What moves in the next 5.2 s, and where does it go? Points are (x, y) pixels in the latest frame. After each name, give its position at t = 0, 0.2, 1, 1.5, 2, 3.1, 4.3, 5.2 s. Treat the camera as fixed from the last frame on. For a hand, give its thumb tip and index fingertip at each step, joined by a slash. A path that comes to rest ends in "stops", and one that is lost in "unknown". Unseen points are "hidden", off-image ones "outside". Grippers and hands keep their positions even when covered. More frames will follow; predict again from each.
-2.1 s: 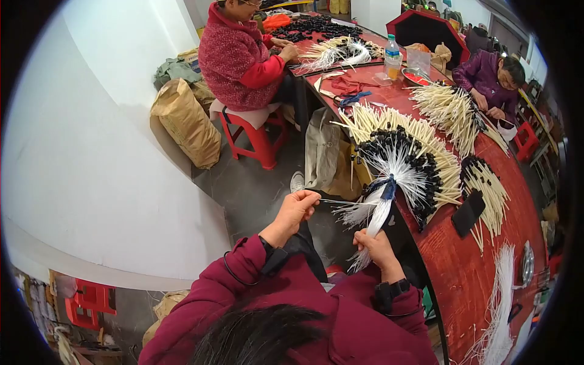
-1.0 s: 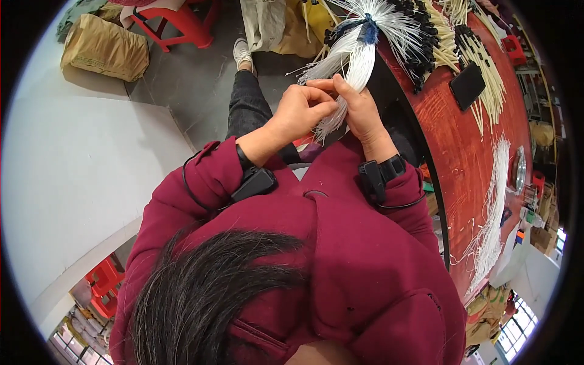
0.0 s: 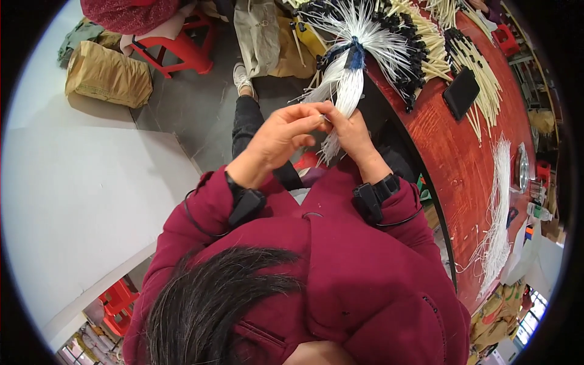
left hand: (318, 113)/(322, 117) (326, 105)/(329, 108) (314, 119)/(315, 114) (316, 125)/(315, 124) (319, 122)/(315, 122) (306, 120)/(307, 132) (301, 120)/(310, 136) (49, 73)/(89, 33)
right hand: (327, 105)/(324, 121) (328, 108)/(326, 123) (325, 109)/(328, 126) (326, 108)/(330, 126) (327, 108)/(333, 126) (329, 111)/(339, 128) (331, 112)/(342, 127) (325, 112)/(334, 128)

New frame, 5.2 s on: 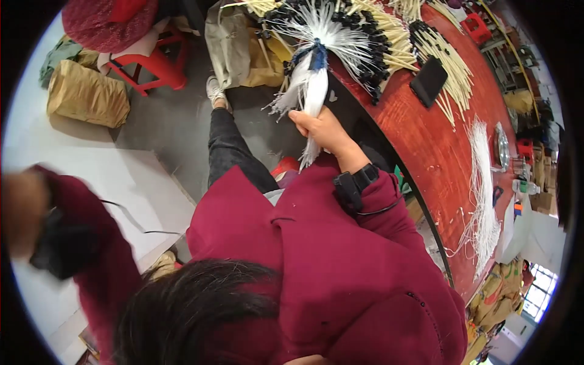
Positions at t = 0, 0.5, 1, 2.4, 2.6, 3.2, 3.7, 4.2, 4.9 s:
left hand: (34, 87)/(68, 49) (57, 50)/(96, 16) (81, 25)/(119, 1) (308, 144)/(301, 141) (304, 148)/(301, 146) (293, 124)/(297, 125) (286, 133)/(289, 138) (288, 111)/(287, 106) (290, 121)/(284, 123)
right hand: (293, 112)/(303, 126) (292, 115)/(301, 128) (291, 114)/(299, 127) (301, 105)/(285, 118) (301, 105)/(289, 117) (300, 106)/(288, 115) (297, 105)/(296, 118) (296, 107)/(298, 121) (294, 107)/(300, 124)

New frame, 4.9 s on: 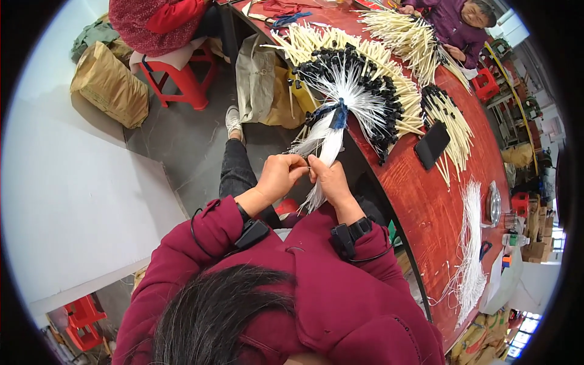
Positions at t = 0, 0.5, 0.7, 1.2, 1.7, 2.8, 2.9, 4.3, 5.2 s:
left hand: (305, 169)/(300, 170) (303, 163)/(299, 164) (297, 159)/(294, 162) (295, 165)/(293, 171) (296, 166)/(295, 173) (313, 183)/(311, 183) (313, 184)/(312, 183) (305, 165)/(306, 161) (309, 169)/(305, 170)
right hand: (311, 157)/(313, 174) (314, 157)/(316, 174) (314, 158)/(317, 174) (313, 159)/(319, 174) (314, 159)/(320, 172) (317, 157)/(304, 162) (317, 156)/(304, 162) (315, 157)/(311, 171) (314, 157)/(312, 170)

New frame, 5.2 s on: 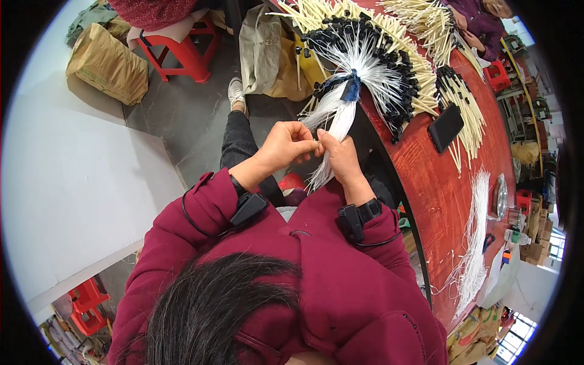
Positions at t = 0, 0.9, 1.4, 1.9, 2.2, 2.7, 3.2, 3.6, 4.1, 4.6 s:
left hand: (316, 144)/(312, 144) (305, 138)/(304, 144) (298, 134)/(298, 142) (300, 142)/(297, 147) (297, 134)/(295, 142) (283, 121)/(280, 124) (309, 155)/(308, 157) (292, 169)/(293, 173) (300, 125)/(300, 120) (298, 141)/(295, 142)
right hand: (322, 131)/(319, 144) (322, 133)/(322, 146) (322, 133)/(324, 146) (322, 136)/(327, 149) (323, 135)/(327, 148) (324, 131)/(318, 141) (324, 129)/(310, 136) (324, 129)/(313, 139) (323, 131)/(318, 138) (321, 133)/(317, 141)

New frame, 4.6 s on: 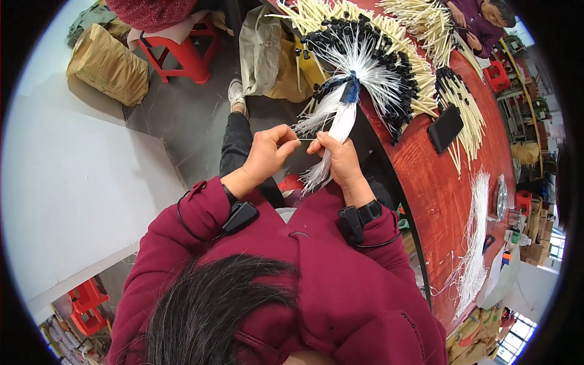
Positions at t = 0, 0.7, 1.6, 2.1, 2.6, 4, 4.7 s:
left hand: (297, 143)/(295, 144) (293, 136)/(290, 138) (284, 140)/(284, 146) (283, 136)/(284, 144) (274, 144)/(273, 150) (309, 111)/(314, 115) (296, 145)/(294, 145)

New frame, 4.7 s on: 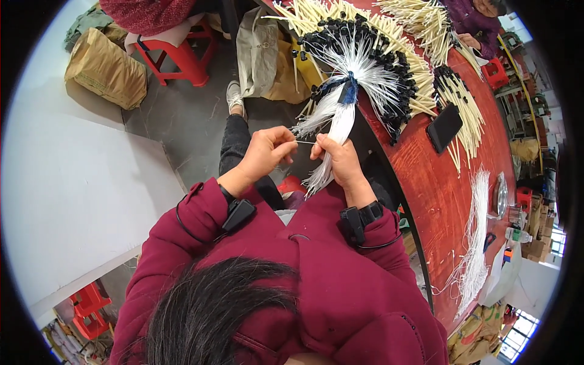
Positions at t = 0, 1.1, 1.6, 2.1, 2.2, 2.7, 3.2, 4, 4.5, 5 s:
left hand: (295, 147)/(293, 147) (281, 134)/(280, 137) (281, 139)/(280, 148) (283, 138)/(282, 147) (283, 142)/(281, 150) (278, 148)/(274, 156) (258, 128)/(257, 135) (301, 154)/(301, 158) (297, 154)/(296, 157) (313, 134)/(318, 138)
right hand: (320, 137)/(317, 147) (323, 138)/(323, 151) (323, 140)/(326, 153) (323, 140)/(326, 152) (323, 140)/(327, 153) (323, 141)/(328, 154) (323, 136)/(316, 146) (322, 135)/(310, 141) (321, 134)/(313, 145) (321, 133)/(318, 148)

